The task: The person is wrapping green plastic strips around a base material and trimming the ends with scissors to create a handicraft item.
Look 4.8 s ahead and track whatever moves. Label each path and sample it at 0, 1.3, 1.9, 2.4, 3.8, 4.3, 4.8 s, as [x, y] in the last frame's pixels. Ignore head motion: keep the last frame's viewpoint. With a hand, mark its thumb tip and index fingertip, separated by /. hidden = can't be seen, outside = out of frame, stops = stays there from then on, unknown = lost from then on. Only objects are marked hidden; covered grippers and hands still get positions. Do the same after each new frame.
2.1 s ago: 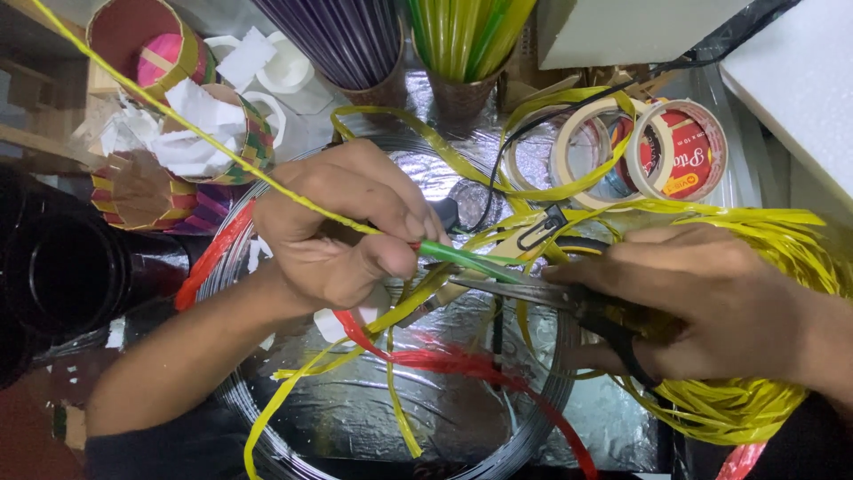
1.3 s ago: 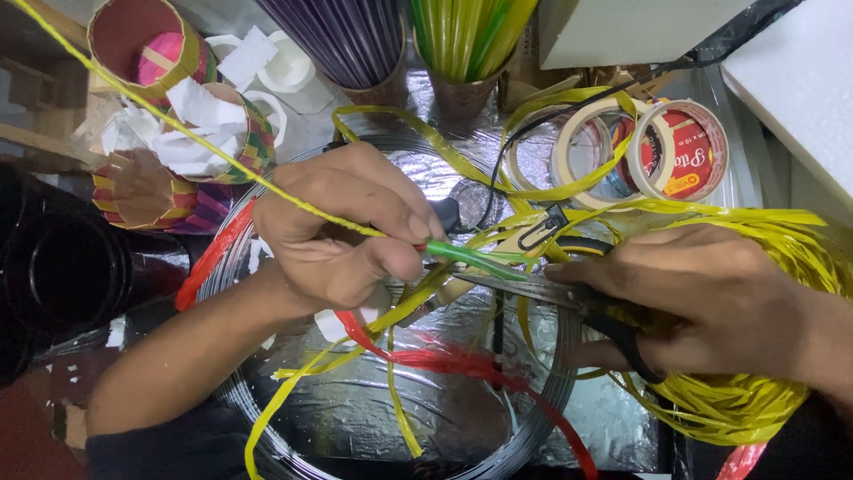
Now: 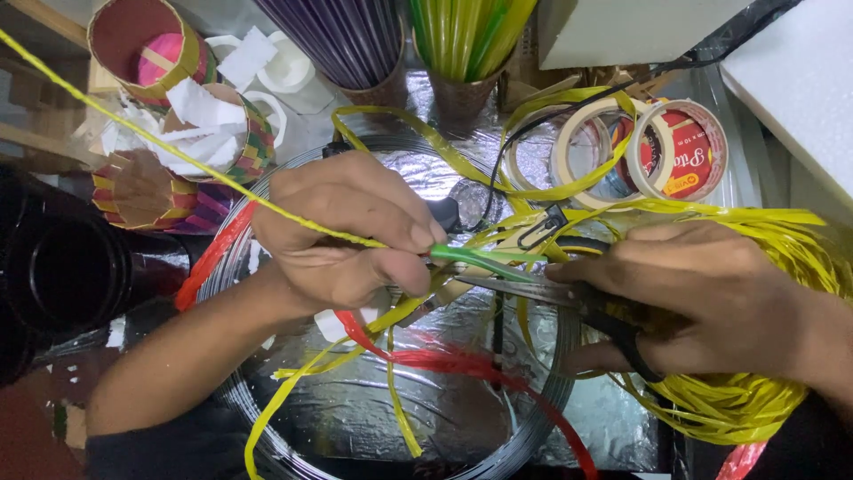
yellow-wrapped wire stem with fringed green tip: [437, 251] [440, 249] [388, 213] [384, 210] [420, 235] [418, 233] [427, 244]
black-handled scissors: [566, 293] [571, 288] [572, 273] [572, 279] stops
left hand: [441, 280]/[422, 244] [440, 277]/[424, 241] [357, 215]/[363, 187] [345, 186]/[352, 181] [406, 225]/[394, 211] [406, 232]/[392, 208] [420, 246]/[403, 222]
right hand: [571, 371]/[554, 277] [579, 330]/[566, 258] [564, 342]/[573, 257] [566, 333]/[571, 260] [563, 332]/[560, 267] stops

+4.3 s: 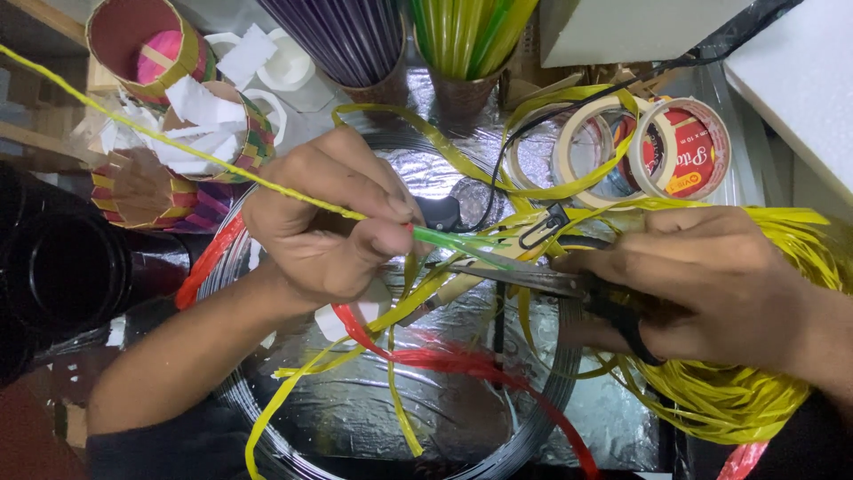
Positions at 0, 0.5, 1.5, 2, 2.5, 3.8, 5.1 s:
yellow-wrapped wire stem with fringed green tip: [420, 233] [429, 244] [437, 250] [441, 252] [442, 251] [425, 276] [550, 324]
black-handled scissors: [570, 284] [571, 284] [573, 287] [574, 288] [576, 284] [516, 288] [495, 323]
left hand: [408, 232]/[393, 208] [421, 246]/[404, 221] [428, 259]/[414, 228] [436, 262]/[417, 231] [440, 263]/[417, 231] [435, 321]/[374, 268] [471, 323]/[499, 308]
right hand: [568, 332]/[567, 269] [569, 334]/[566, 266] [570, 339]/[567, 266] [567, 345]/[560, 264] [588, 314]/[571, 257] [596, 314]/[548, 293] [544, 343]/[544, 309]

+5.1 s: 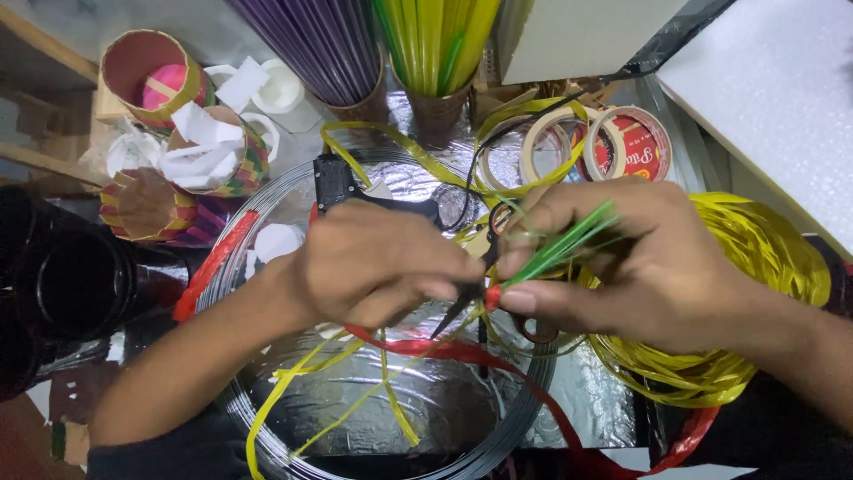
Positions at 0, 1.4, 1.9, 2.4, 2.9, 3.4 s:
yellow-wrapped wire stem with fringed green tip: [509, 284] [414, 196] [432, 200] [439, 190] stops
cream utility knife with dark blade: hidden [528, 242] [559, 226] [587, 210] [617, 195] [584, 216]
left hand: [443, 285]/[467, 274] [423, 212]/[440, 181] [438, 209]/[472, 198] [444, 205]/[467, 207] stops
right hand: [506, 302]/[504, 272] [584, 230]/[568, 217] unknown

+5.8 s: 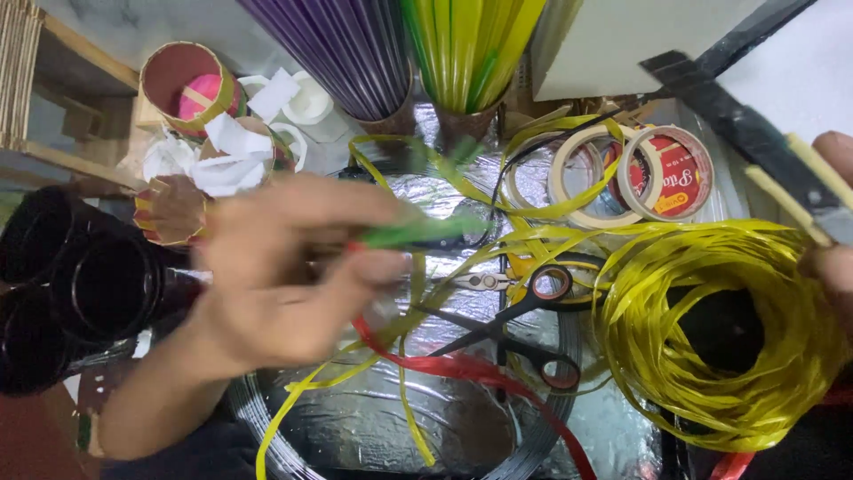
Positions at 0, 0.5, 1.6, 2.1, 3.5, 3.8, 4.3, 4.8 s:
yellow-wrapped wire stem with fringed green tip: [373, 240] [461, 224] [459, 211] [456, 210] [459, 215] [463, 217] [462, 218] [456, 214]
cream utility knife with dark blade: [780, 173] [711, 254] [643, 239] [643, 241] [616, 246] [622, 246] [624, 245] [623, 257]
left hand: [386, 258]/[380, 206] [477, 238]/[473, 218] [475, 224]/[466, 207] [473, 222]/[465, 205] [476, 228]/[469, 208] [478, 231]/[473, 212] [478, 233]/[476, 214] [471, 226]/[470, 211]
right hand: [805, 275]/[795, 183] [761, 305]/[733, 231] [685, 300]/[659, 212] [684, 302]/[655, 211] [655, 297]/[629, 216] [667, 297]/[638, 209] [663, 295]/[636, 211] [669, 300]/[642, 223]

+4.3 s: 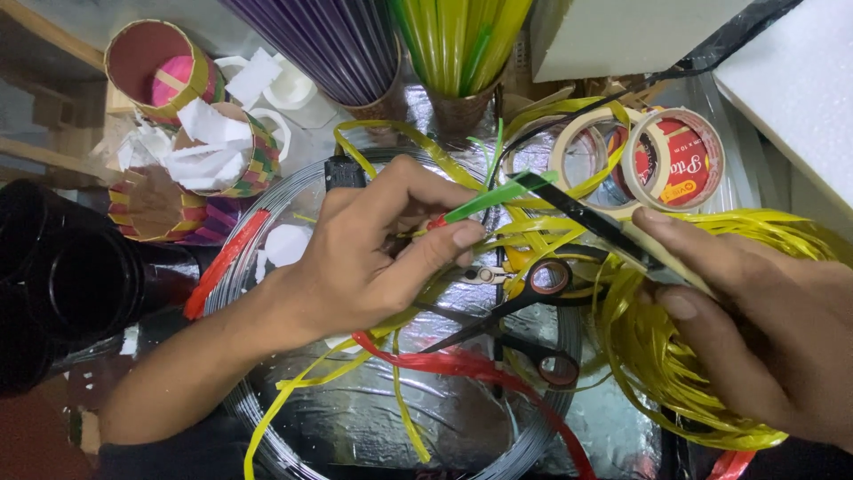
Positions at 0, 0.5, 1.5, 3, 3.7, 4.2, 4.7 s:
cream utility knife with dark blade: [629, 241] [627, 253] [658, 235] [654, 239] [637, 243] [625, 253] [630, 247]
right hand: [670, 295]/[643, 204] [676, 299]/[649, 216] [701, 294]/[679, 207] [701, 301]/[674, 217] [682, 298]/[654, 213] [673, 300]/[645, 220] [677, 299]/[649, 215]

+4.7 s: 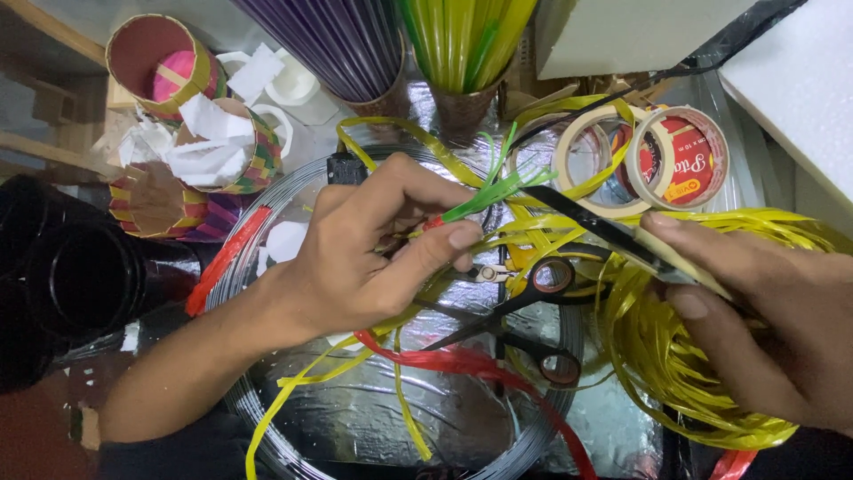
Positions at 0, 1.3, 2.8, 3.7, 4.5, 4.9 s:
yellow-wrapped wire stem with fringed green tip: [450, 215] [454, 218] [463, 218] [456, 231] [452, 232] [458, 236]
cream utility knife with dark blade: [634, 247] [634, 247] [613, 259] [604, 265] [604, 264] [595, 260]
left hand: [466, 229]/[462, 205] [472, 233]/[469, 208] [463, 234]/[467, 218] [474, 242]/[481, 226] [477, 245]/[475, 229] [483, 249]/[475, 230]
right hand: [681, 299]/[654, 214] [678, 295]/[649, 215] [663, 303]/[632, 219] [655, 311]/[623, 231] stops

